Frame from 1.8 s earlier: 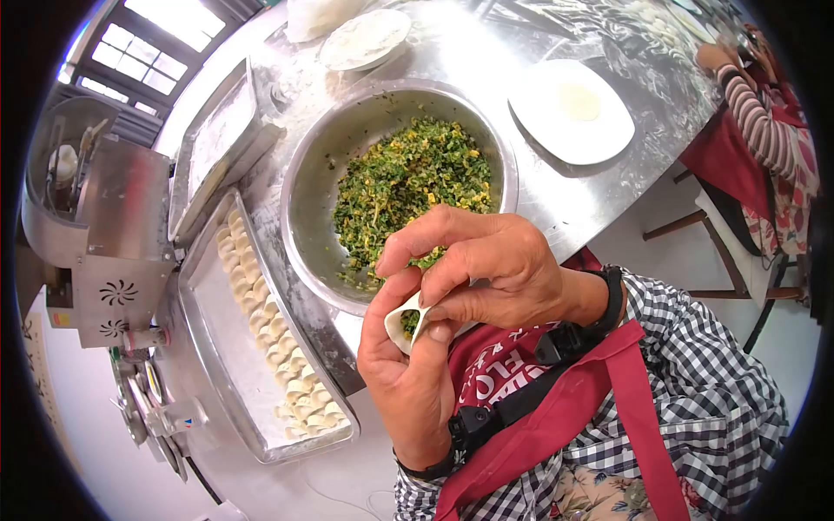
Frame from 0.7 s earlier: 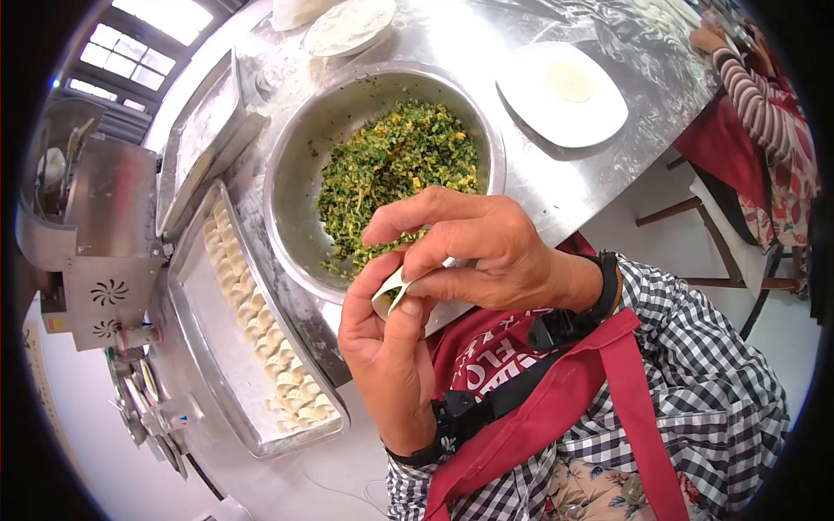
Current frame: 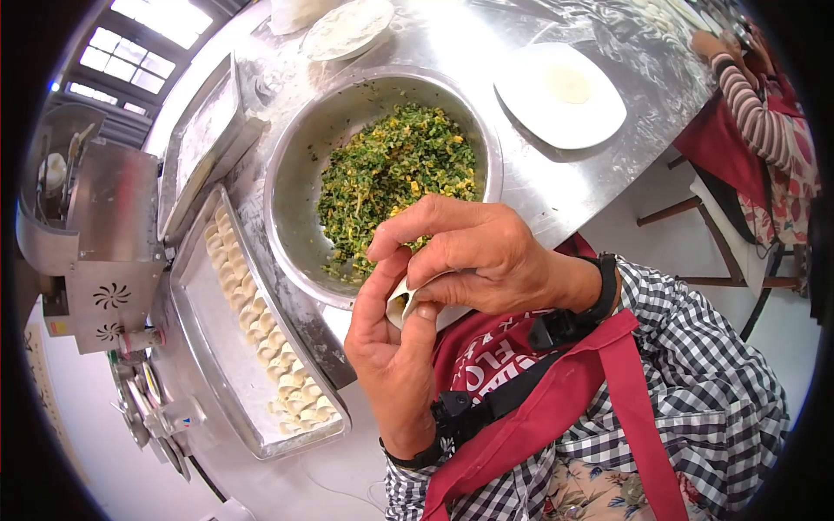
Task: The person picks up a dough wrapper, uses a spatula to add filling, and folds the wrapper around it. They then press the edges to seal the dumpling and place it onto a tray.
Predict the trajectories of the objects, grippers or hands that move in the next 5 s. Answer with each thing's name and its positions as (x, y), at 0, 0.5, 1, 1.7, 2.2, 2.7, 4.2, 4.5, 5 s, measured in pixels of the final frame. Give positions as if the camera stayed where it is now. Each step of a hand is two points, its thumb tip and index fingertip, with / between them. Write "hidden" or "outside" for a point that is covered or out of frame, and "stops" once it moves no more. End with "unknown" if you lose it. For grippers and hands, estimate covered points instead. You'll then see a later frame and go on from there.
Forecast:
pleated dumpling: (405, 298) (400, 307) (402, 297) (413, 290) (399, 283) (413, 284) (420, 276) (417, 284) (422, 287)
left hand: (422, 296)/(386, 254) (420, 303)/(386, 264) (421, 292)/(392, 250) (421, 295)/(389, 257) (403, 288)/(379, 248) (417, 292)/(381, 254) (405, 297)/(397, 244) (389, 300)/(401, 253) (390, 296)/(405, 259)
right hand: (421, 297)/(415, 285) (411, 300)/(406, 288) (417, 296)/(416, 282) (413, 298)/(406, 282) (407, 284)/(409, 270) (407, 292)/(405, 278) (414, 274)/(405, 262) (413, 288)/(399, 277) (418, 296)/(404, 288)

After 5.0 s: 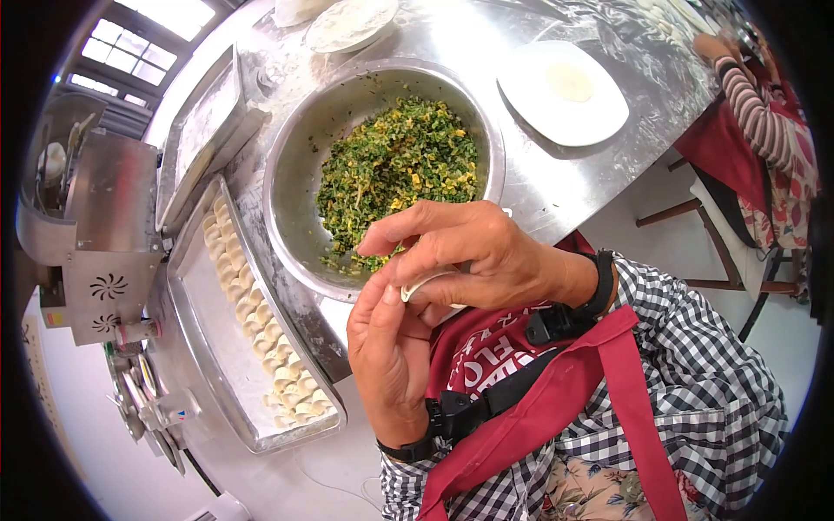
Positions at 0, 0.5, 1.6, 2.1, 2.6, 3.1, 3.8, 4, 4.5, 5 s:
pleated dumpling: (420, 283) (406, 292) (427, 285) (424, 291) (403, 300) (417, 286) (411, 307) (408, 309) (401, 306) (400, 304)
left hand: (387, 290)/(404, 254) (387, 300)/(400, 258) (348, 301)/(399, 256) (345, 305)/(395, 257) (345, 299)/(387, 258) (370, 290)/(403, 243) (380, 295)/(390, 241) (374, 298)/(387, 241) (363, 287)/(379, 242) (364, 280)/(377, 239)
right hand: (415, 291)/(401, 283) (410, 294)/(406, 289) (419, 310)/(403, 295) (418, 324)/(405, 307) (417, 318)/(404, 311) (418, 302)/(406, 295) (412, 315)/(398, 299) (410, 316)/(398, 301) (396, 313)/(382, 284) (393, 312)/(381, 281)

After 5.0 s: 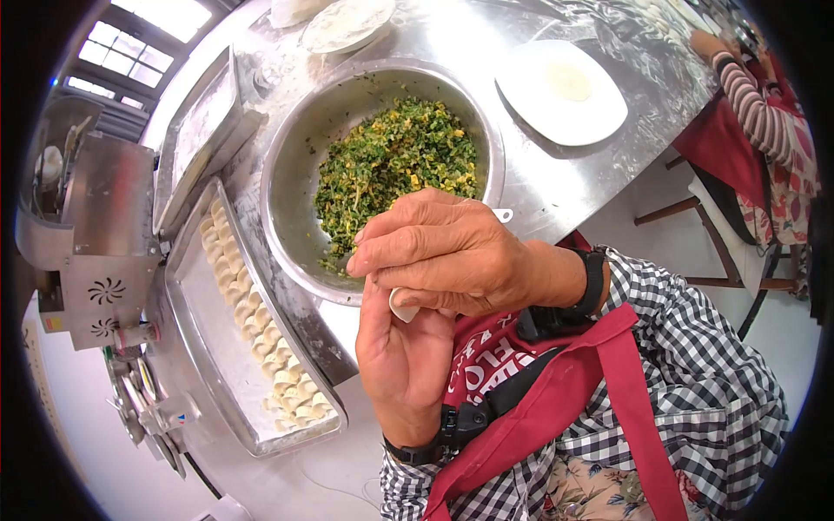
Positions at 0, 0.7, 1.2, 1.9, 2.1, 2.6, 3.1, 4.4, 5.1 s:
pleated dumpling: (405, 305) (403, 303) (411, 291) (413, 296) (409, 305) (422, 301) (428, 306) hidden (433, 300)
left hand: (369, 281)/(382, 240) (362, 282)/(384, 244) (370, 278)/(395, 240) (367, 281)/(393, 239) (360, 281)/(386, 236) (355, 281)/(406, 245) (365, 274)/(407, 231) (372, 276)/(411, 234) (364, 285)/(410, 242)
right hand: (400, 312)/(387, 281) (403, 316)/(387, 279) (407, 298)/(395, 267) (407, 303)/(399, 283) (406, 308)/(396, 291) (430, 312)/(410, 298) (437, 319)/(429, 308) (442, 318)/(436, 309) (439, 318)/(417, 310)

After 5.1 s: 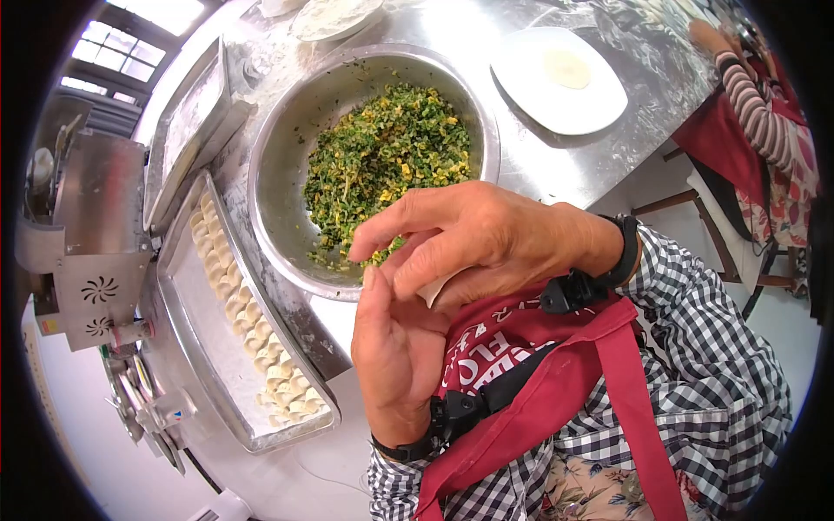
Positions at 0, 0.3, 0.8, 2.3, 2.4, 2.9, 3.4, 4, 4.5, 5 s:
pleated dumpling: (434, 288) (434, 282) (420, 271) (393, 283) (393, 274) (225, 383) (249, 379) stops
left hand: (359, 272)/(409, 226) (345, 273)/(402, 221) (344, 272)/(406, 221) (341, 273)/(369, 228) (345, 288)/(367, 239) (227, 383)/(221, 368) (248, 386)/(245, 371) (252, 386)/(251, 368) (258, 399)/(247, 381) (260, 403)/(248, 384)
right hand: (440, 307)/(416, 298) (438, 302)/(402, 284) (428, 301)/(416, 293) (393, 283)/(374, 251) (397, 282)/(372, 248) (463, 286)/(453, 282) (453, 290)/(443, 286) (454, 288)/(445, 284) (449, 294)/(441, 288) (450, 293)/(441, 289)

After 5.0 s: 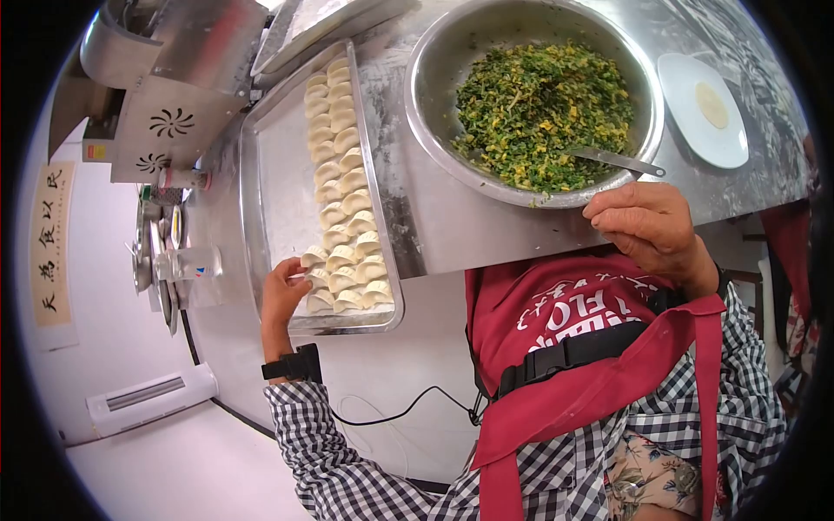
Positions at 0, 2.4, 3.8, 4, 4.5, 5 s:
left hand: (308, 284)/(302, 261) (311, 285)/(304, 264) (588, 253)/(596, 225) (587, 255)/(593, 229) (585, 255)/(584, 231) (559, 197)/(561, 156)
right hand: (603, 232)/(603, 223) (601, 231)/(603, 221) (708, 101)/(705, 95) (705, 98)/(703, 92) (705, 99)/(703, 90) (697, 100)/(697, 81)

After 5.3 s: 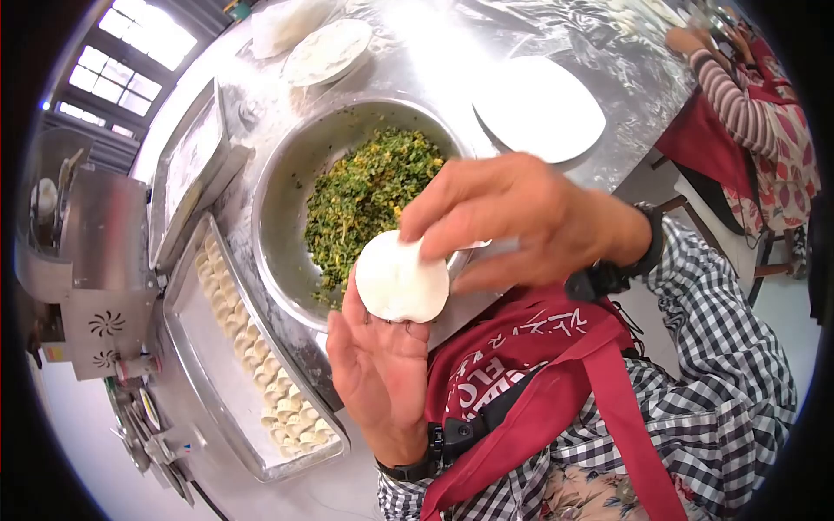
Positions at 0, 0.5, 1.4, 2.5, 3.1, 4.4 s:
round dough wrapper: (401, 277) (356, 329) (355, 359) (344, 349) (345, 319) (325, 346)
flat metal spatula: (472, 245) (419, 248) (401, 254) (370, 214) (370, 317) (384, 239)
left hand: (334, 311)/(365, 259) (350, 337)/(325, 308) (351, 357)/(335, 335) (312, 359)/(325, 326) (313, 331)/(331, 297) (294, 361)/(302, 330)
right hand: (463, 280)/(436, 257) (446, 255)/(443, 248) (401, 253)/(396, 250) (365, 202)/(365, 198) (424, 331)/(411, 327) (378, 225)/(378, 223)

